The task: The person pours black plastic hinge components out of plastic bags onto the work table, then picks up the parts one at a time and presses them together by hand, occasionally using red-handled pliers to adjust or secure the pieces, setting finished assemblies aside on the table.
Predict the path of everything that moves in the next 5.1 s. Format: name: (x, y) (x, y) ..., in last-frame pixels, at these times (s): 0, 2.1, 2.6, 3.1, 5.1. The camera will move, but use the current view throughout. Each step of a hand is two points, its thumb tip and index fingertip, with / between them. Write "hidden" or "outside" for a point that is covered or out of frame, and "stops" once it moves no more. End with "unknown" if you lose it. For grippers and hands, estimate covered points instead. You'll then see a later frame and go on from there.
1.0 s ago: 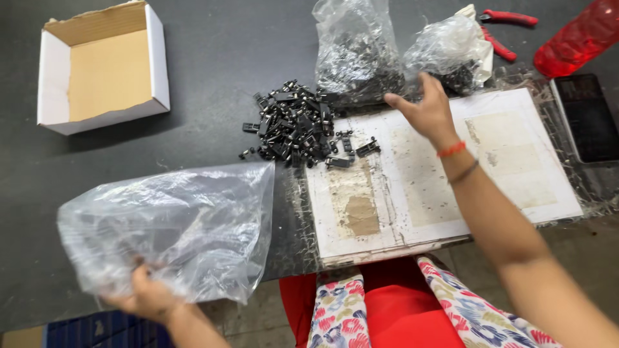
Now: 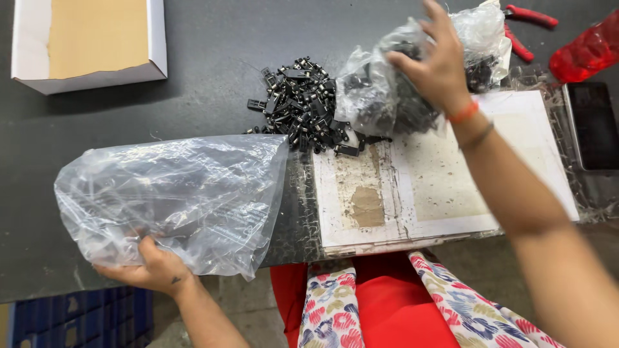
large translucent plastic bag: (174, 205) (185, 200) (182, 172) (195, 169) (206, 37)
clear plastic parts bag: (389, 85) hidden hidden (400, 39) hidden
crumpled clear bag of hinge parts: (479, 46) (479, 46) (479, 46) hidden (350, 5)
left hand: (149, 242)/(93, 246) (189, 218)/(100, 219) (244, 201)/(216, 164) (217, 177)/(198, 147) (117, 31)/(117, 15)

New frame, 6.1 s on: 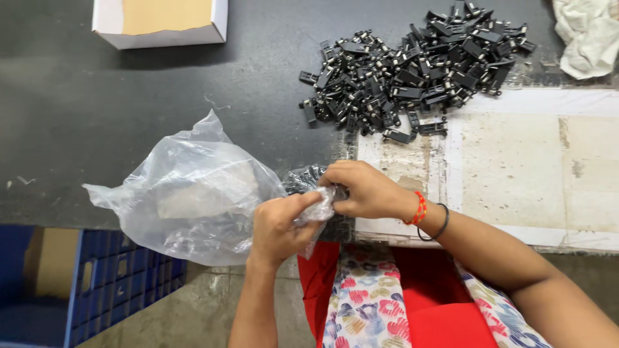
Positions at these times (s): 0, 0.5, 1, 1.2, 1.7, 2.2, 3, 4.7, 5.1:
large translucent plastic bag: (193, 198) (193, 198) (193, 198) (193, 198) (193, 198) (193, 198) (193, 198) hidden (248, 62)
crumpled clear bag of hinge parts: (311, 198) (322, 226) (149, 192) (270, 166) (331, 168) (334, 74) (349, 27) hidden outside
left hand: (316, 218)/(315, 197) (300, 219)/(268, 174) (308, 199)/(283, 166) (279, 180)/(270, 150) (279, 183)/(303, 169) (252, 72)/(275, 64) outside unknown
right hand: (333, 202)/(323, 185) (361, 193)/(371, 207) (309, 275)/(340, 234) (400, 121)/(405, 121) (401, 127)/(413, 97) (485, 21)/(465, 30) (485, 26)/(468, 28) unknown

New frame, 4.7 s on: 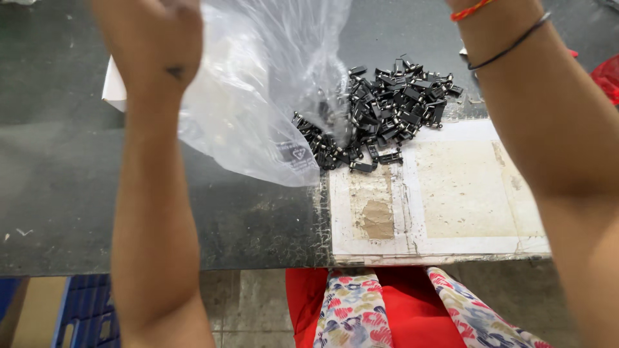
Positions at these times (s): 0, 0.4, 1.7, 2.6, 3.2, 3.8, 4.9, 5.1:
large translucent plastic bag: hidden (231, 116) (218, 200) (202, 154) (192, 157) (472, 184) hidden hidden
crumpled clear bag of hinge parts: hidden (312, 58) (310, 286) hidden hidden hidden hidden hidden

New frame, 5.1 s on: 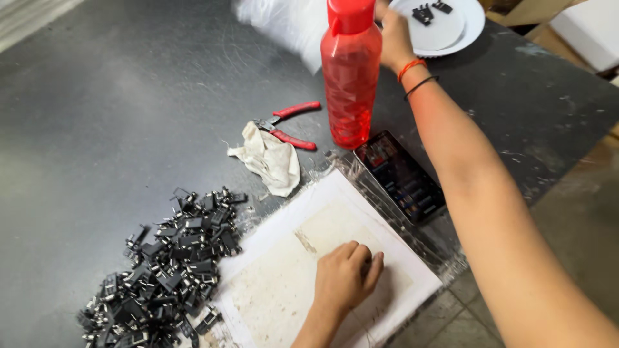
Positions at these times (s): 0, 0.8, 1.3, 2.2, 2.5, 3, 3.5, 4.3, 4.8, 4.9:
round white plastic lid: (432, 21) (429, 19) (453, 33) (485, 125) (345, 317) outside outside stops
few loose black parts: (429, 12) (429, 12) (450, 22) (404, 109) (404, 109) hidden hidden hidden hidden hidden
left hand: (380, 256)/(364, 267) (384, 256)/(366, 265) (384, 247)/(367, 256) (390, 347)/(384, 340) outside outside outside outside/(200, 320) outside/(196, 337) outside/(195, 338)

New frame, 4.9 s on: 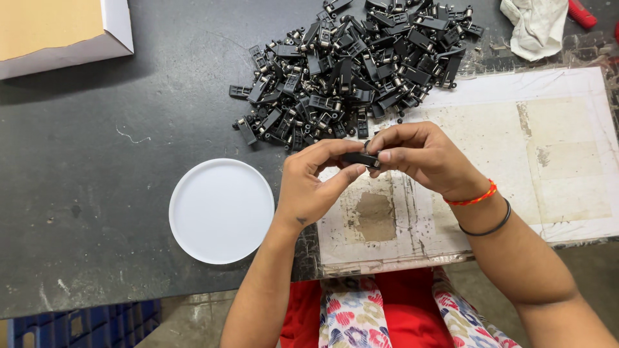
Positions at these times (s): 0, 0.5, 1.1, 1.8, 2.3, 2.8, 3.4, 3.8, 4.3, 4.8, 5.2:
black plastic hinge: (360, 159) (366, 169) (363, 151) (367, 158) (324, 161) (291, 158) (332, 153) (276, 144) (288, 196) (175, 184) (89, 175)
black plastic hinge: (391, 136) (391, 136) (391, 136) (391, 136) (391, 136) (391, 136) (379, 131) (287, 121) (286, 182) (171, 169) (84, 159)
left hand: (360, 168)/(358, 144) (359, 169)/(359, 158) (356, 158)/(351, 151) (361, 165)/(357, 156) (317, 148)/(322, 145) (288, 114)/(297, 119) (321, 108)/(350, 112) (260, 101)/(285, 99) (266, 141)/(281, 135) (127, 122)/(107, 114) (276, 113)/(264, 94)
right hand: (388, 153)/(374, 149) (384, 180)/(381, 166) (379, 155)/(376, 144) (383, 160)/(385, 153) (487, 131)/(494, 133) (413, 131)/(411, 118) (384, 145)/(392, 133) (419, 104)/(418, 102) (373, 165)/(371, 157) (366, 157)/(363, 150) (369, 152)/(368, 146)

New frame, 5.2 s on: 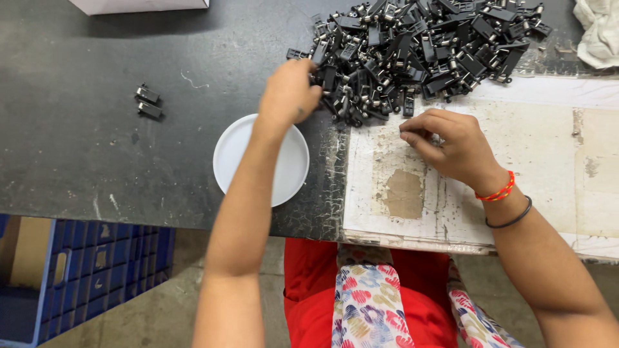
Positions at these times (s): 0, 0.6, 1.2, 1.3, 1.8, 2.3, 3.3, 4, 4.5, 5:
handful of black hinges: hidden hidden (410, 107) (413, 100) hidden hidden (242, 85) (139, 110) stops
black plastic hinge: hidden hidden hidden hidden hidden hidden (439, 144) (438, 134) (418, 136) (420, 135)
left hand: (320, 89)/(312, 70) (403, 97)/(413, 79) (406, 124)/(421, 80) (404, 121)/(420, 80) (382, 79)/(375, 88) (393, 90)/(402, 89) (230, 69)/(230, 60) (424, 130)/(430, 110) (409, 136)/(418, 123) (412, 135)/(424, 117)
right hand: (406, 137)/(406, 130) (458, 118)/(455, 104) (469, 110)/(467, 98) (468, 112)/(468, 98) (437, 158)/(439, 137) (438, 142)/(434, 121) (455, 151)/(456, 137) (431, 147)/(440, 135) (430, 143)/(435, 120) (438, 145)/(436, 130)

